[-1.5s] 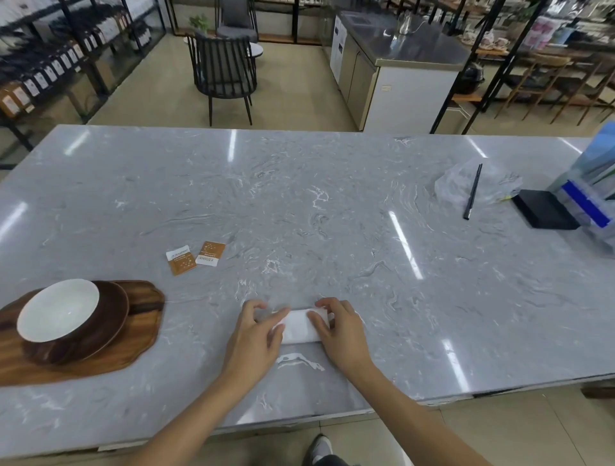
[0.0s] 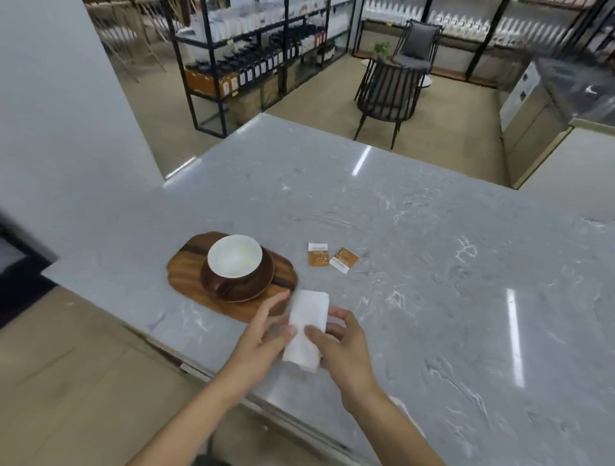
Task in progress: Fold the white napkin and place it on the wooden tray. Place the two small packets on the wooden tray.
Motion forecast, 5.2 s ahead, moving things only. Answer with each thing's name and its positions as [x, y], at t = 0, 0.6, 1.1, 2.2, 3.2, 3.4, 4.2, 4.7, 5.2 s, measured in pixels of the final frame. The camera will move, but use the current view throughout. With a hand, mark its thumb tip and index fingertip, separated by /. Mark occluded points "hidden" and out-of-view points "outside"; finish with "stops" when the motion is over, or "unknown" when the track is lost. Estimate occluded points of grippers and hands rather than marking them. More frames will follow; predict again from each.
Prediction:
white folded napkin: [307, 329] [210, 301] [221, 270] [217, 267] [200, 256] stops
small orange and white packet: [318, 255] [318, 255] [318, 255] [318, 255] [319, 256] [319, 257] [309, 243] [300, 232] [302, 245]
left hand: [297, 325]/[291, 294] [161, 277]/[174, 250] [185, 256]/[195, 235] [179, 246]/[198, 225] [315, 246]/[318, 233] [318, 252]/[319, 234] [307, 233]/[313, 233] [298, 222]/[304, 220] [302, 232]/[308, 234]
right hand: [307, 328]/[322, 313] [168, 275]/[190, 271] [173, 278]/[184, 262] [168, 282]/[174, 263] [349, 261]/[355, 260] [341, 256]/[356, 254] [325, 248]/[330, 242] [332, 258]/[355, 255] [346, 265]/[341, 253]

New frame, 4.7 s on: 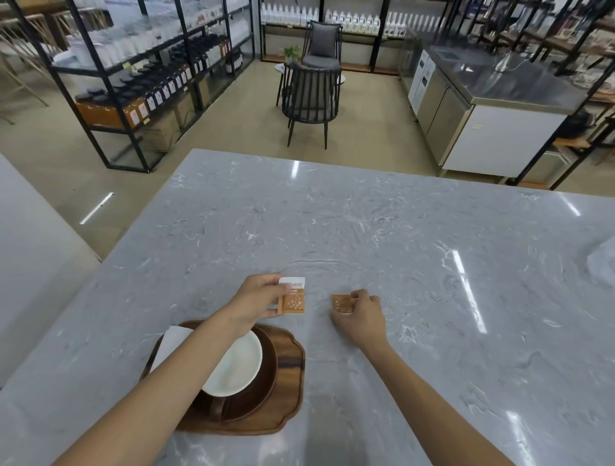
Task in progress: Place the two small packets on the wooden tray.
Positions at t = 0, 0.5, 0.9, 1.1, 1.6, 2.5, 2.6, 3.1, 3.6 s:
small orange and white packet: [292, 296] [304, 316] [300, 373] [304, 399] [291, 381] hidden hidden hidden hidden
small orange and white packet: [342, 305] [344, 318] [323, 368] [317, 397] [304, 380] [287, 381] [287, 381] [287, 381] [280, 396]
left hand: [289, 287]/[295, 283] [303, 305]/[309, 304] [300, 360]/[314, 361] [302, 387]/[317, 383] [284, 407]/[295, 389] [290, 454]/[282, 408] [289, 451]/[282, 407] [289, 450]/[280, 397] [219, 425]/[233, 394]
right hand: [332, 311]/[352, 297] [360, 327]/[353, 317] [347, 374]/[332, 377] [324, 394]/[331, 385] [305, 385]/[304, 361] [302, 391]/[295, 374] [301, 390]/[293, 373] [299, 399]/[292, 381] [274, 400]/[275, 369]

